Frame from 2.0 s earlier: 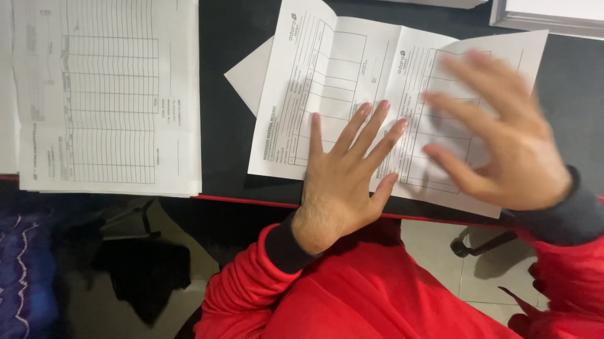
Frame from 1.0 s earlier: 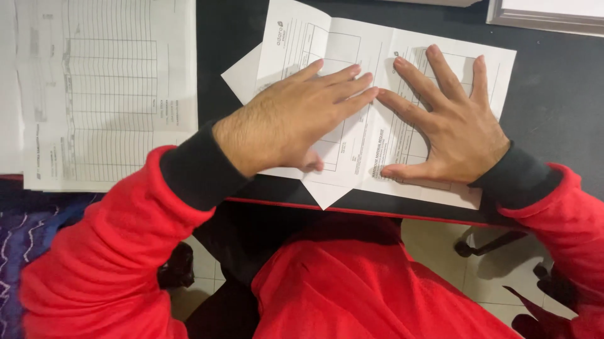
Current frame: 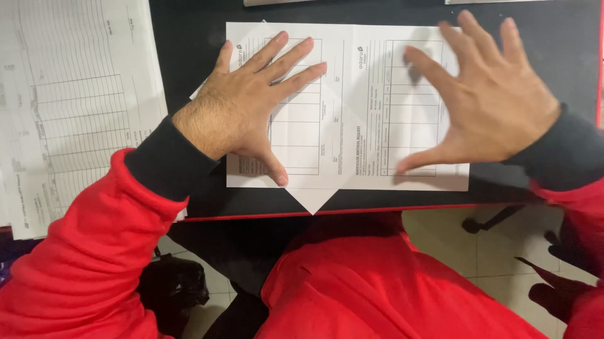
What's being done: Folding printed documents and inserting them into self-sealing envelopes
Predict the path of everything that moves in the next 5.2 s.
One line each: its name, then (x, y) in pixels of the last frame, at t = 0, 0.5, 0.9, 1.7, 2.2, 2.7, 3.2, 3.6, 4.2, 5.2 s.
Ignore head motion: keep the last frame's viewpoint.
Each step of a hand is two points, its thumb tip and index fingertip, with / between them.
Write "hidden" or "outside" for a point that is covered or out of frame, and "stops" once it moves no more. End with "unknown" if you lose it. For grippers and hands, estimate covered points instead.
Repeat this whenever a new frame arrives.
printed request form sheet: (347, 106) (347, 106) (347, 106) (356, 101) (357, 104) (356, 104) (390, 116) (368, 132) (362, 132) (46, 98)
left hand: (282, 192)/(322, 64) (283, 192)/(325, 63) (290, 187)/(331, 59) (398, 232)/(429, 144) (420, 159)/(438, 148) (423, 159)/(429, 161) (444, 188)/(448, 197) (377, 236)/(366, 245) (280, 231)/(287, 255) outside
right hand: (400, 179)/(404, 48) (382, 186)/(364, 90) (448, 194)/(459, 88) (461, 151)/(484, 86) (539, 76)/(555, 51) (564, 61)/(564, 49) (596, 53)/(572, 36) (518, 60)/(478, 59) (393, 86)/(382, 55) (101, 77)/(91, 27)

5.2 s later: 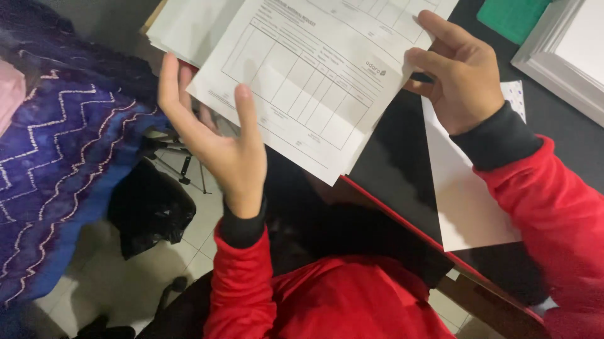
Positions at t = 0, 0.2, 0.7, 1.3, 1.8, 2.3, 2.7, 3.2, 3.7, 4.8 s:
printed request form sheet: (340, 33) (344, 21) (349, 29) (339, 40) stops
left hand: (242, 87)/(170, 62) (309, 125)/(294, 92) (314, 120)/(310, 99) (343, 131)/(336, 114) (495, 209)/(520, 168) (508, 204)/(531, 162) (490, 203)/(524, 165) (499, 164)/(503, 130) (489, 122)/(487, 80) unknown
right hand: (409, 56)/(418, 17) (400, 47)/(412, 7) (409, 50)/(430, 5) (491, 108)/(494, 91) (524, 187)/(541, 182) (521, 191)/(524, 171) (491, 202)/(509, 167) (486, 201)/(508, 172) (488, 204)/(504, 177) (527, 159)/(529, 156)

